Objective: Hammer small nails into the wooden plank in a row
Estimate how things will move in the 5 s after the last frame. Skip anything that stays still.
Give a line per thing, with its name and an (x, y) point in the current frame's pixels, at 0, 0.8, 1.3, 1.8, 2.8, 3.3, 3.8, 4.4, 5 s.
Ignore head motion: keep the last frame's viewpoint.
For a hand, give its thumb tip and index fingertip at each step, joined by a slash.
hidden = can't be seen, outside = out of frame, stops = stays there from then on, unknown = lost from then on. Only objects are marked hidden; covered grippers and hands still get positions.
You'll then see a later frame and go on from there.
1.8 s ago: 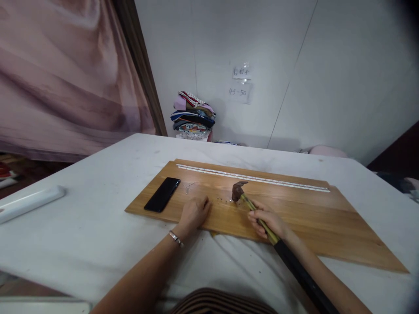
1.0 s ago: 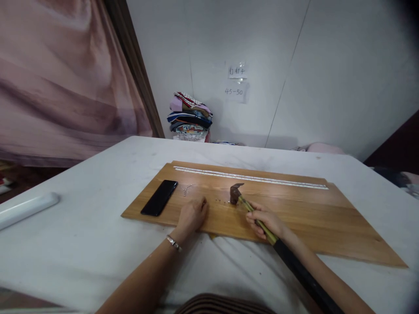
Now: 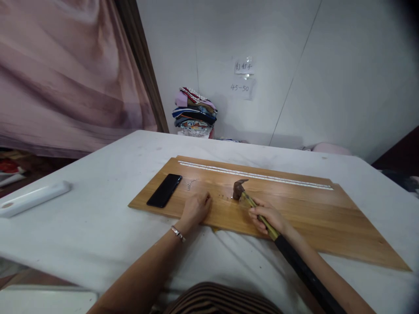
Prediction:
left hand: (210, 198)/(208, 201) (209, 198)/(209, 201) (209, 199)/(209, 202) (207, 200)/(208, 202) (192, 178)/(193, 181) (198, 187)/(198, 189) (213, 199)/(216, 200) (211, 201)/(216, 197) (214, 202)/(215, 207)

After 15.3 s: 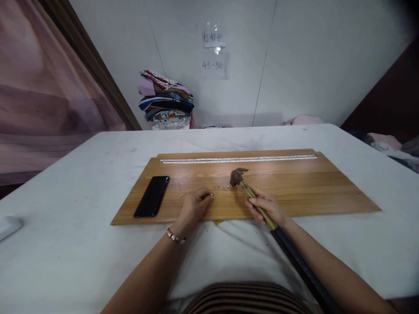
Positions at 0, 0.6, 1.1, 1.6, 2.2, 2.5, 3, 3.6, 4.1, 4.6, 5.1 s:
left hand: (211, 196)/(212, 199) (210, 195)/(214, 195) (211, 194)/(215, 194) (210, 195)/(214, 195) (211, 195)/(214, 195) (211, 195)/(215, 195) (211, 194)/(214, 195) (211, 194)/(215, 196) (211, 194)/(214, 194) (210, 192)/(211, 192) (205, 190)/(207, 188)

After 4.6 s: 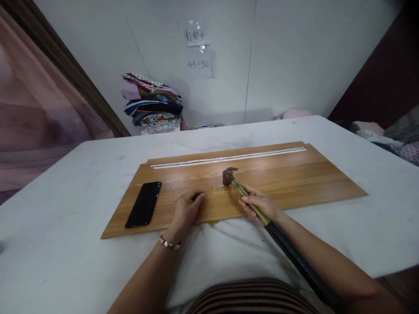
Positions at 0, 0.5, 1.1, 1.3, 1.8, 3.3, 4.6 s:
left hand: (203, 194)/(205, 194) (198, 192)/(200, 190) (212, 207)/(214, 206) (215, 214)/(215, 203) (217, 218)/(207, 198) (217, 212)/(219, 208) (217, 211)/(219, 208)

